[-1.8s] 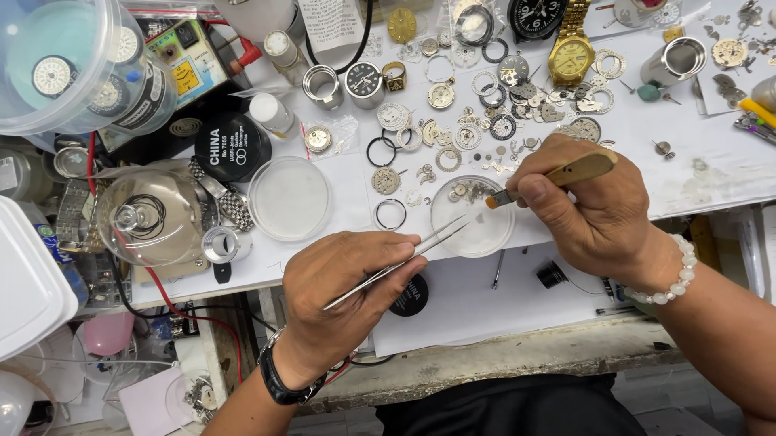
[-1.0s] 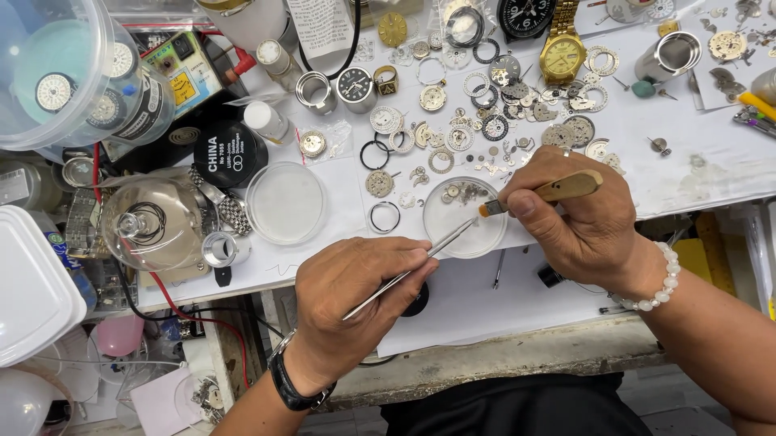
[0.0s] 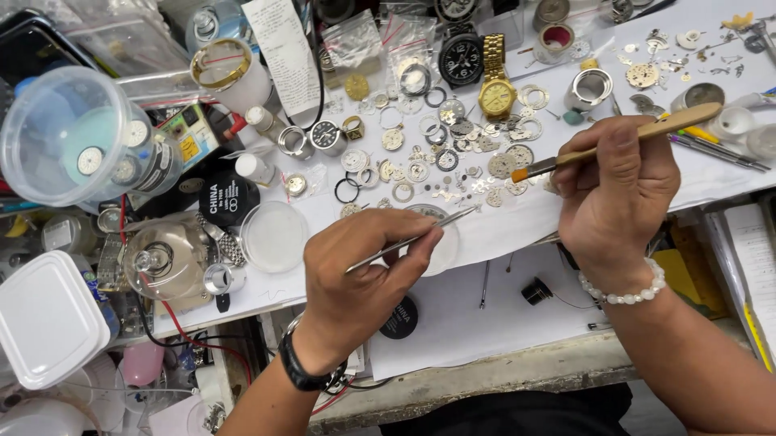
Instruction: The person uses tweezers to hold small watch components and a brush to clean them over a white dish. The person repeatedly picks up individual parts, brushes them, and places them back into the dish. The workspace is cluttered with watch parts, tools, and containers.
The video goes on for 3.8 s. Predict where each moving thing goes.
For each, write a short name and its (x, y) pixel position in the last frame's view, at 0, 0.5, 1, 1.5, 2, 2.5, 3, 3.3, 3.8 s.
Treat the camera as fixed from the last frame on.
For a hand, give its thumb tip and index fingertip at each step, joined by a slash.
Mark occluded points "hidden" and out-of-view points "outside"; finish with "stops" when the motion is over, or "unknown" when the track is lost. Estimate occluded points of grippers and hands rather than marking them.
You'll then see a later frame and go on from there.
metal tweezers: (410, 240) (429, 197) (371, 196) (368, 188) (343, 290) (358, 279) (361, 287) (362, 288) (387, 240)
wooden-handled brush: (616, 143) (634, 148) (622, 155) (617, 157) (475, 211) (503, 199) (491, 220) (497, 212) (568, 168)
left hand: (435, 233)/(424, 231) (456, 190)/(448, 186) (393, 191)/(384, 186) (391, 188)/(378, 178) (369, 287)/(349, 271) (378, 279)/(358, 271) (380, 282)/(365, 275) (382, 282)/(369, 276) (413, 235)/(397, 220)
right hand: (626, 123)/(588, 148) (645, 133)/(601, 151) (632, 142)/(593, 161) (631, 143)/(592, 158) (449, 217)/(450, 208) (479, 201)/(476, 193) (464, 225)/(461, 217) (475, 216)/(472, 217) (555, 160)/(534, 169)

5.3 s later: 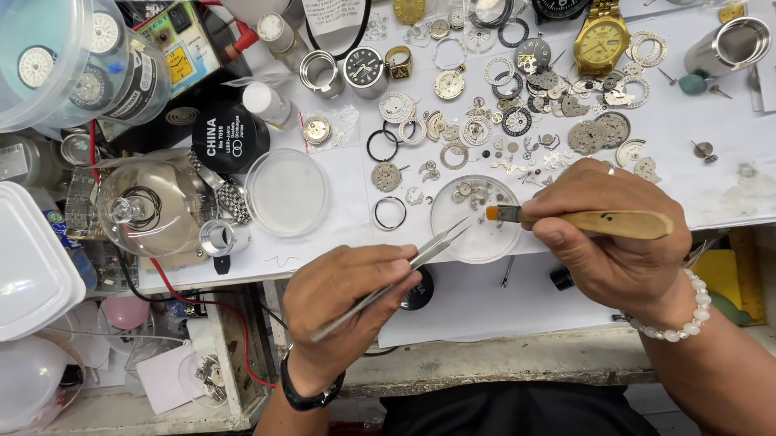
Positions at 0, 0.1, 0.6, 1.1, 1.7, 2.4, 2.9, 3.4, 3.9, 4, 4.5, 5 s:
metal tweezers: (393, 280) (392, 286) (409, 288) (429, 298) (403, 271) (407, 274) (408, 273) (390, 268) (378, 271) (375, 270) (388, 266) (397, 267)
wooden-handled brush: (580, 220) (575, 220) (559, 220) (562, 219) (565, 213) (556, 212) (558, 202) (554, 220) (560, 196) (556, 208) (544, 213) (556, 201)
left hand: (419, 275)/(404, 266) (420, 278)/(406, 272) (431, 282)/(421, 277) (436, 290)/(442, 288) (429, 262)/(419, 255) (434, 269)/(422, 259) (433, 265)/(422, 262) (414, 261)/(402, 258) (403, 265)/(390, 260) (401, 263)/(389, 260) (416, 259)/(403, 255) (423, 259)/(411, 257)
right hand: (541, 226)/(536, 210) (537, 227)/(533, 208) (527, 223)/(519, 206) (532, 222)/(524, 205) (531, 220)/(533, 210) (528, 219)/(519, 207) (537, 208)/(519, 211) (529, 226)/(514, 227) (531, 206)/(517, 206) (530, 211)/(517, 211) (521, 223)/(510, 220) (531, 207)/(512, 216)

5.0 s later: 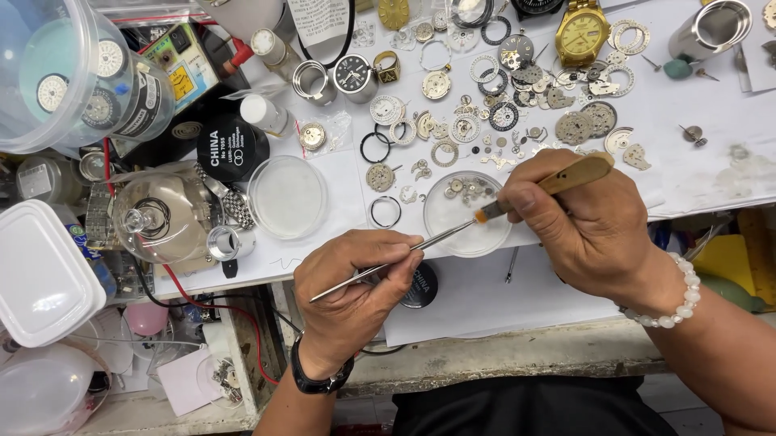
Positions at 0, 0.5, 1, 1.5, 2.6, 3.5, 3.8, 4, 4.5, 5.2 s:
wooden-handled brush: (543, 189) (546, 191) (532, 200) (540, 195) (541, 196) (550, 193) (534, 197) (541, 195) (538, 197) (550, 193)
right hand: (518, 196)/(503, 207) (509, 204)/(511, 202) (506, 212)/(498, 209) (518, 200)/(509, 205) stops

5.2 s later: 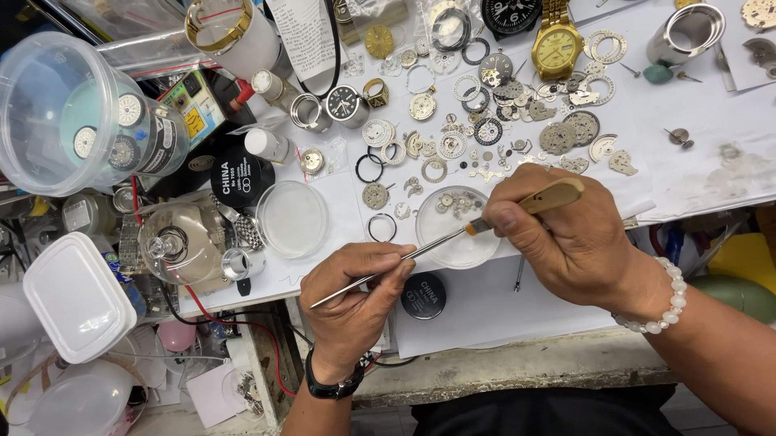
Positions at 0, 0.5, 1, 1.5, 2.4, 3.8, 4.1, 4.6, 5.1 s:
metal tweezers: (388, 268) (398, 283) (400, 292) (403, 274) (400, 276) (451, 213) (420, 228) (388, 280) (415, 296)
wooden-handled brush: (525, 207) (553, 192) (547, 192) (526, 198) (522, 205) (692, 138) (686, 145) (546, 198) (524, 206)
left hand: (410, 266)/(398, 258) (417, 279)/(411, 274) (422, 288)/(407, 283) (421, 270)/(408, 263) (421, 272)/(408, 265) (478, 209)/(468, 195) (445, 225)/(428, 211) (406, 279)/(387, 272) (425, 291)/(422, 290)
right hand: (496, 214)/(487, 219) (529, 191)/(511, 207) (522, 194)/(513, 202) (505, 198)/(495, 201) (504, 208)/(492, 210) (700, 118)/(633, 140) (687, 131)/(627, 145) (520, 203)/(504, 190) (499, 210)/(484, 194)

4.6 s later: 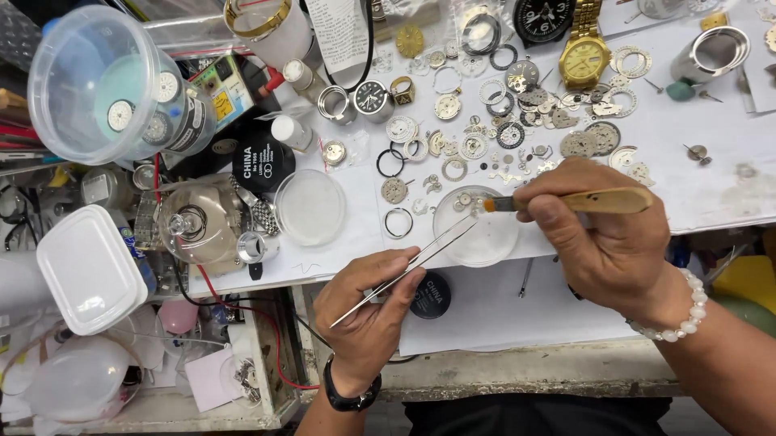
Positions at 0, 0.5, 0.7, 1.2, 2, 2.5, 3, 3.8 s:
metal tweezers: (404, 272) (430, 290) (436, 287) (443, 292) (443, 303) (446, 299) (413, 269) (402, 235)
wooden-handled brush: (567, 202) (545, 209) (541, 209) (568, 202) (515, 202) (516, 197) (581, 194) (541, 231)
left hand: (421, 273)/(403, 265) (440, 286)/(438, 284) (441, 282)/(442, 284) (442, 291)/(447, 296) (444, 307)/(445, 311) (446, 305)/(446, 311) (434, 269)/(422, 260) (424, 229)/(408, 229)
right hand: (542, 205)/(525, 193) (520, 211)/(505, 195) (518, 210)/(504, 200) (532, 211)/(519, 203) (488, 217)/(491, 207) (485, 218)/(489, 211) (546, 204)/(537, 208) (508, 233)/(511, 227)

